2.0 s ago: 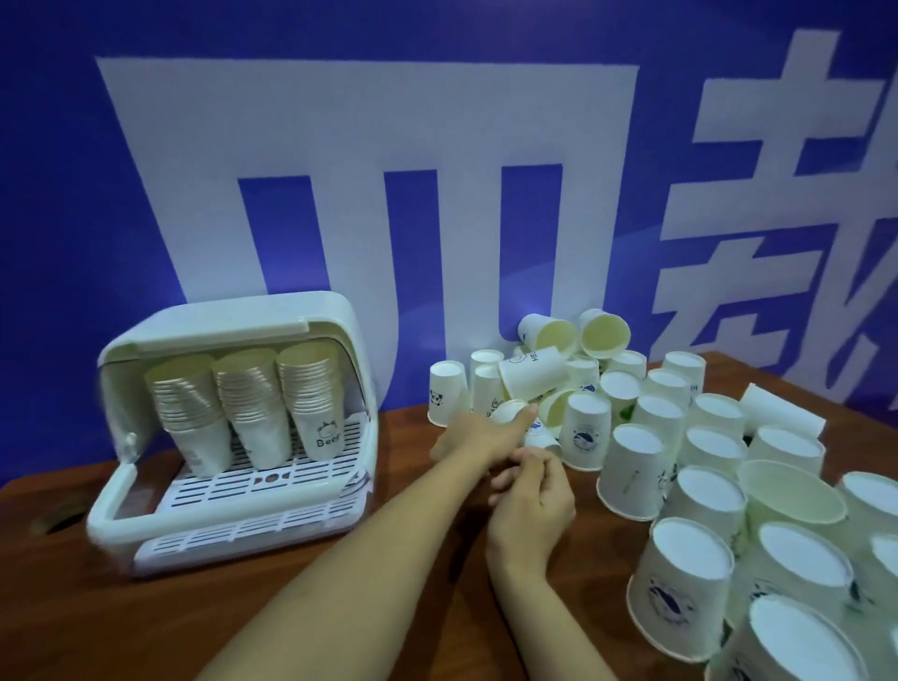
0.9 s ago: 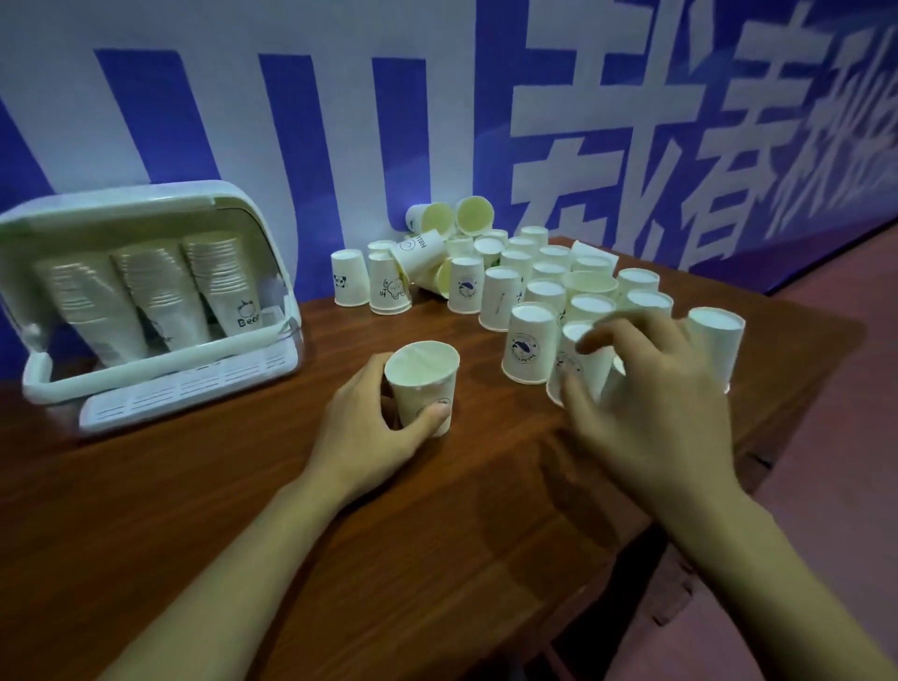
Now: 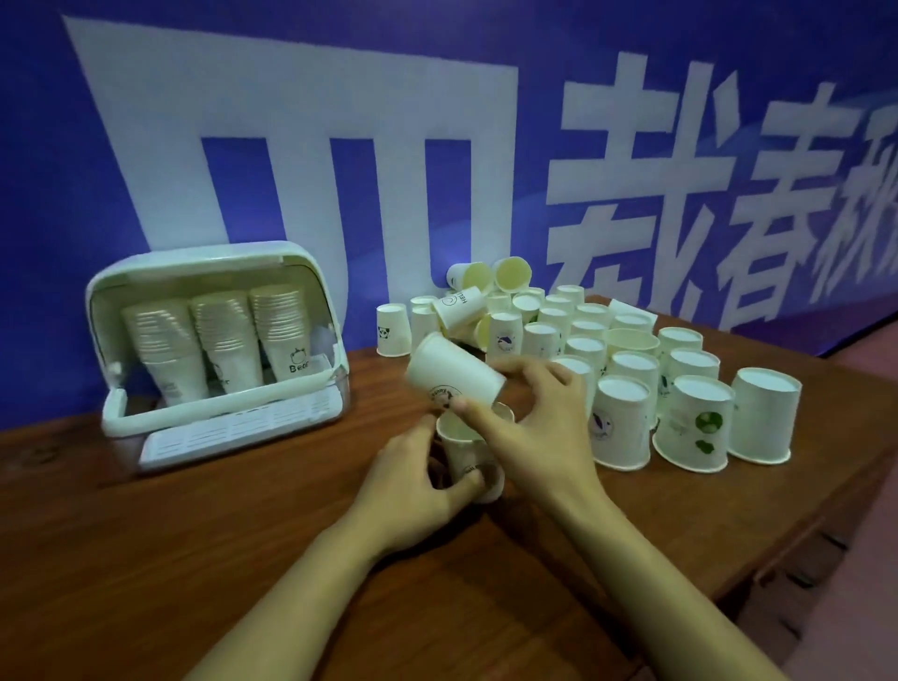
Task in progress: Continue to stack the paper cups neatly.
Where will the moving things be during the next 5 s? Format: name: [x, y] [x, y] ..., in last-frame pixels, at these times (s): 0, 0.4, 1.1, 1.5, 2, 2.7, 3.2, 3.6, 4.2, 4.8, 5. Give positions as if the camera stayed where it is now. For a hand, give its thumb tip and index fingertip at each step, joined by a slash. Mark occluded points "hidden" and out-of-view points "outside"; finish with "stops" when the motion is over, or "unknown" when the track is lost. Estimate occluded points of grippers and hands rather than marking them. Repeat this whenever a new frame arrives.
white paper cup with blue whale logo: [473, 452] [437, 426] [369, 409] [358, 414] stops
white paper cup with blue whale logo: [453, 374] [414, 381] [349, 367] [351, 378] [359, 383] hidden hidden hidden hidden hidden hidden
white paper cup with HELLO smiley: [459, 309] [459, 309] [459, 309] [459, 309] [473, 301] [365, 340] [362, 371] [370, 380] [372, 379] hidden hidden
nested pair of cartoon paper cups: [425, 324] [425, 324] [425, 324] [425, 324] [425, 324] [425, 324] [425, 324] [393, 342] [372, 293] [351, 349] [365, 365]
left hand: [488, 469]/[464, 426] [457, 440]/[427, 418] [391, 415]/[359, 404] [391, 412]/[361, 401] [384, 419]/[354, 411] [386, 417]/[354, 411] [391, 416]/[356, 407] [389, 417]/[354, 411] [388, 416]/[353, 411] [392, 417]/[359, 415] [391, 418]/[361, 415]
right hand: [453, 398]/[486, 368] [486, 357]/[488, 358] [417, 338]/[416, 327] [375, 363]/[360, 343] [413, 317]/[406, 282] [347, 357]/[368, 323] [383, 349]/[373, 342] [385, 302]/[391, 329] [357, 308]/[390, 287] [351, 370]/[377, 304] [341, 369]/[354, 291]

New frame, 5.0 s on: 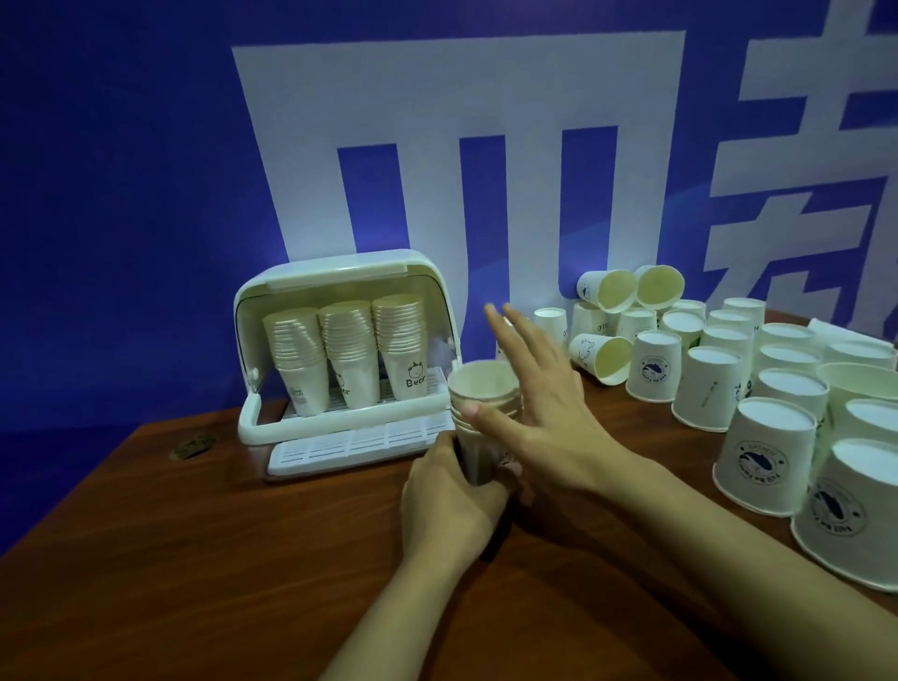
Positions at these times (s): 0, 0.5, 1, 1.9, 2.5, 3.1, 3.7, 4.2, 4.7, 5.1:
white paper cup with blue whale logo: [484, 456] [484, 453] [490, 453] [528, 471] [483, 451] [479, 441] [477, 443] [485, 445] [482, 441] [473, 445]
white paper cup with rabbit drawing: [600, 357] [600, 357] [600, 357] [516, 359] [481, 392] [482, 386] [478, 390] [474, 389] hidden hidden
white paper cup with panda print: [510, 341] [510, 341] [510, 341] [510, 341] [510, 341] [510, 341] [505, 344] [542, 303] [459, 330] [442, 373]
left hand: [521, 463]/[482, 450] [522, 462]/[481, 443] [517, 462]/[479, 450] [564, 486]/[515, 438] [512, 464]/[483, 448] [512, 438]/[468, 422] [509, 439]/[472, 416] [509, 442]/[470, 413] [511, 445]/[470, 417] [508, 449]/[474, 421]
right hand: [468, 401]/[486, 308] [502, 386]/[480, 367] [569, 385]/[581, 369] [535, 328]/[529, 319] [498, 404]/[490, 398] [517, 366]/[528, 326] [509, 349]/[545, 330] [515, 335]/[534, 309] [468, 367]/[477, 334] [475, 353]/[458, 349]

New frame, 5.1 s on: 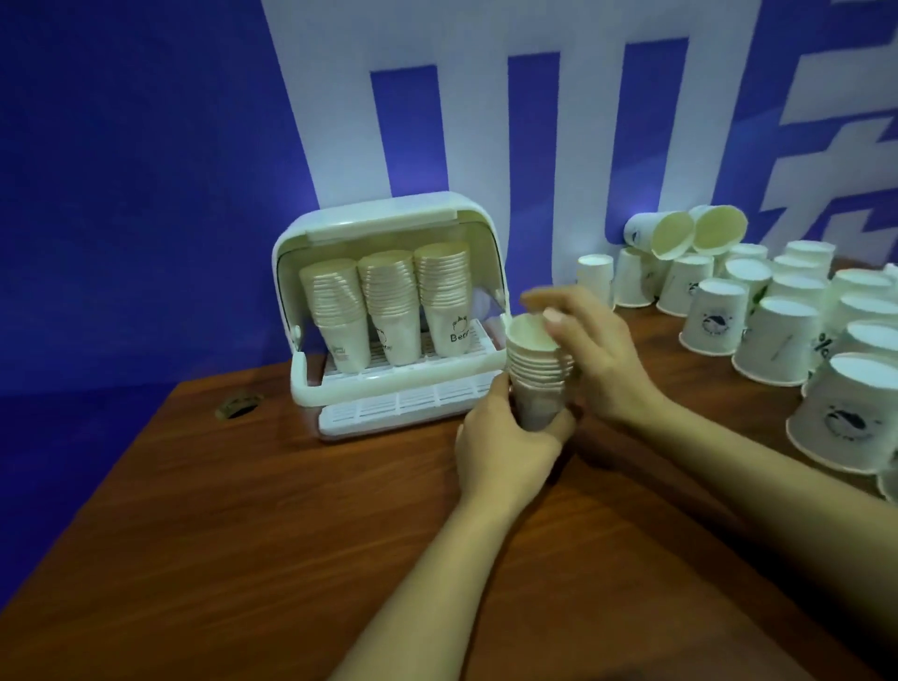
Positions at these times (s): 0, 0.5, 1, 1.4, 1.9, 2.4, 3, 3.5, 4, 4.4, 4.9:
white paper cup with HELLO smiley: [595, 278] [587, 284] [604, 308] [576, 258] [553, 311] [544, 336] [551, 337] [550, 338] hidden hidden hidden
white paper cup with blue whale logo: [658, 233] [658, 233] [658, 233] [658, 233] [658, 233] [658, 233] [657, 229] [614, 197] [542, 314] [548, 331] [544, 329]
left hand: [580, 409]/[536, 379] [585, 398]/[529, 367] [589, 399]/[540, 378] [598, 398]/[538, 364] [587, 406]/[542, 374] [591, 403]/[544, 378] [590, 396]/[529, 358] [593, 397]/[538, 367] [594, 400]/[543, 377] stops
right hand: [549, 310]/[523, 304] [577, 297]/[576, 250] [602, 330]/[638, 309] [577, 287]/[580, 280] [575, 314]/[567, 268] [591, 266]/[594, 262] [635, 244]/[640, 249] [627, 183]/[630, 156] [548, 314]/[543, 298] [542, 332]/[547, 307] [821, 388]/[777, 296]

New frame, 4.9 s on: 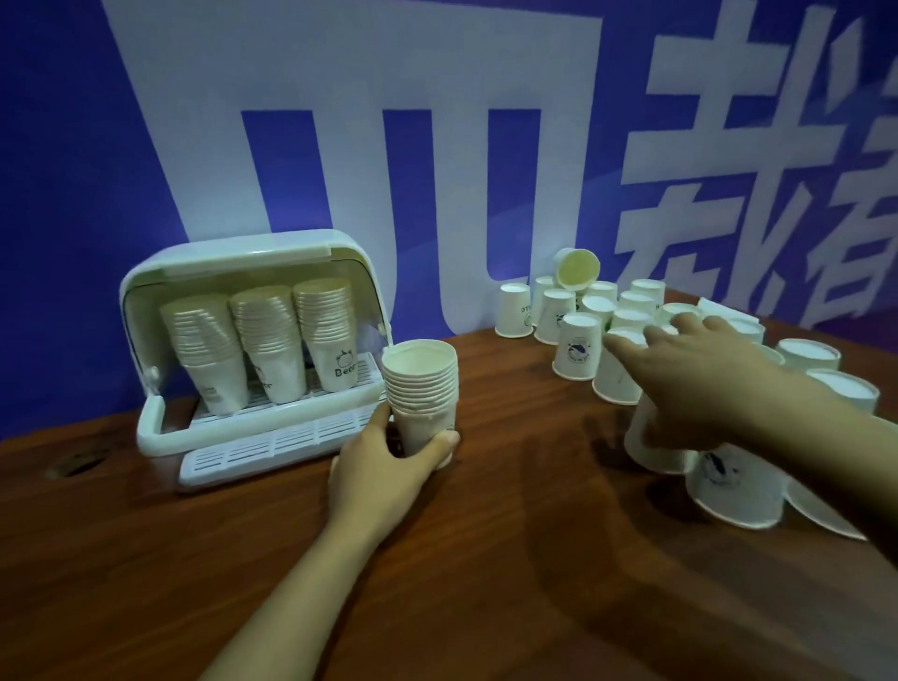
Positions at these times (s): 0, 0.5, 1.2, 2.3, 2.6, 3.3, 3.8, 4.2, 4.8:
white paper cup with blue whale logo: [425, 430] [427, 433] [426, 438] [427, 435] [466, 454] stops
white paper cup with blue whale logo: [662, 433] [517, 299] [404, 330] [421, 356] [466, 368] [473, 372] hidden hidden hidden
white paper cup with blue whale logo: [737, 484] [737, 484] [737, 484] [737, 484] [737, 484] [616, 406] [464, 324] [476, 352] [470, 370]
left hand: [458, 428]/[420, 406] [459, 430]/[421, 408] [457, 434]/[424, 420] [460, 433]/[424, 403] [494, 462]/[465, 419] [498, 473]/[475, 422] [487, 472]/[472, 431] [493, 472]/[475, 419] [491, 471]/[471, 417]
right hand: [635, 404]/[602, 326] [523, 324]/[547, 289] [404, 306]/[435, 273] [456, 335]/[457, 336] [680, 462]/[716, 357] [590, 431]/[623, 336] [462, 364]/[493, 346] [498, 343]/[506, 296] [492, 372]/[477, 342]

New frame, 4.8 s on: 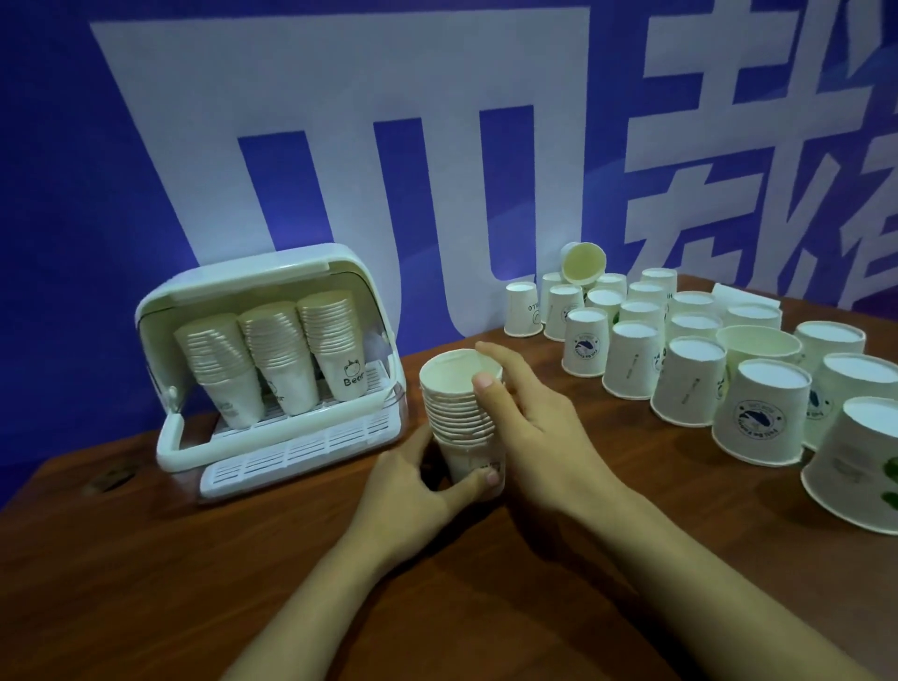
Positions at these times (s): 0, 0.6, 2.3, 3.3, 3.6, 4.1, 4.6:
white paper cup with blue whale logo: [473, 462] [327, 472] [232, 512] stops
white paper cup with blue whale logo: [460, 375] [306, 389] [178, 423] stops
white paper cup with blue whale logo: [690, 381] [690, 381] [520, 316] [473, 431] [474, 431] [488, 457] [481, 470]
white paper cup with blue whale logo: [633, 359] [633, 359] [633, 359] [633, 359] [581, 373] [480, 394] [472, 414]
left hand: [492, 474]/[471, 420] [365, 444]/[312, 441] [540, 311]/[491, 273] [490, 440]/[455, 402] [493, 440]/[459, 400] [514, 460]/[438, 375] [499, 442]/[461, 416]
right hand: [480, 376]/[469, 346] [443, 446]/[451, 415] [498, 430]/[499, 450] [567, 365]/[577, 320] [562, 365]/[587, 316] [478, 404]/[477, 322] [482, 393]/[482, 353]

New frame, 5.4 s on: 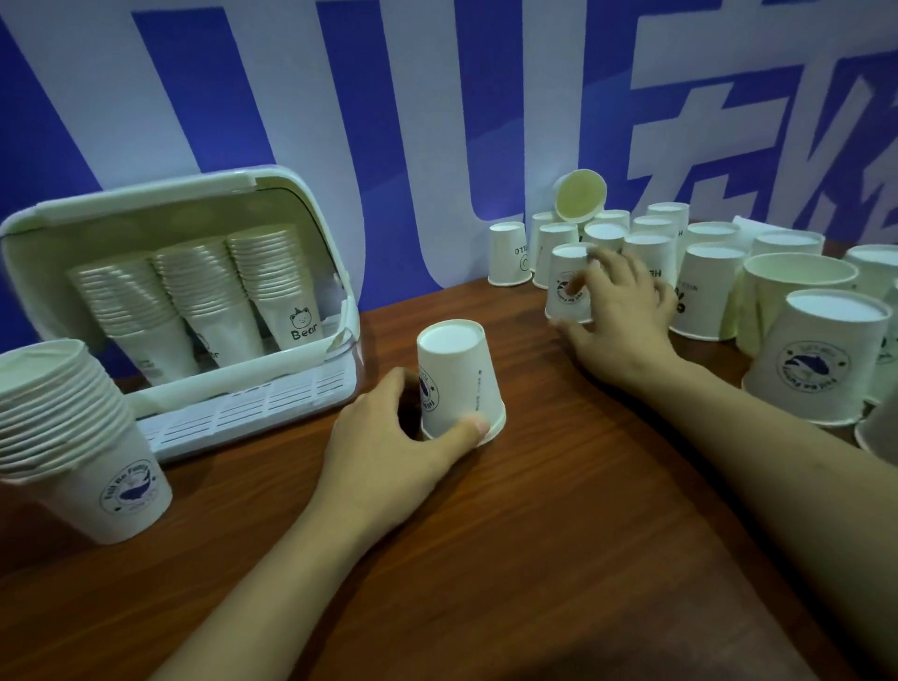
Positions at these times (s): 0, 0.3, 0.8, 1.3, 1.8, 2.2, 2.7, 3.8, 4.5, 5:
white paper cup with blue whale logo: [457, 379] [451, 382] [455, 382] [467, 380] [474, 397] hidden hidden hidden hidden hidden
white paper cup with blue whale logo: [568, 282] [551, 281] [513, 308] [485, 208] [481, 291] [467, 353] [470, 376] [472, 376] hidden hidden
white paper cup with HELLO smiley: [650, 263] [650, 263] [650, 263] hidden hidden hidden [598, 262] [500, 241] [459, 375] [412, 366]
white paper cup with green print: [605, 239] [605, 239] [605, 239] [605, 239] [605, 239] [605, 239] [605, 239] [605, 239] [605, 239] [399, 315]
left hand: [491, 420]/[444, 386] [486, 423]/[444, 376] [492, 421]/[446, 371] [493, 421]/[447, 369] [499, 420]/[453, 366] [508, 423]/[434, 346] [482, 398]/[449, 369] [485, 399]/[451, 355] [483, 404]/[439, 353] [439, 386]/[383, 369]
right hand: [552, 319]/[568, 287] [574, 301]/[583, 285] [542, 325]/[552, 288] [563, 171]/[558, 221] [515, 215]/[546, 258] [513, 234]/[516, 274] [586, 290]/[601, 221] [510, 211]/[512, 170] [435, 365]/[439, 311] [371, 253]/[415, 309]

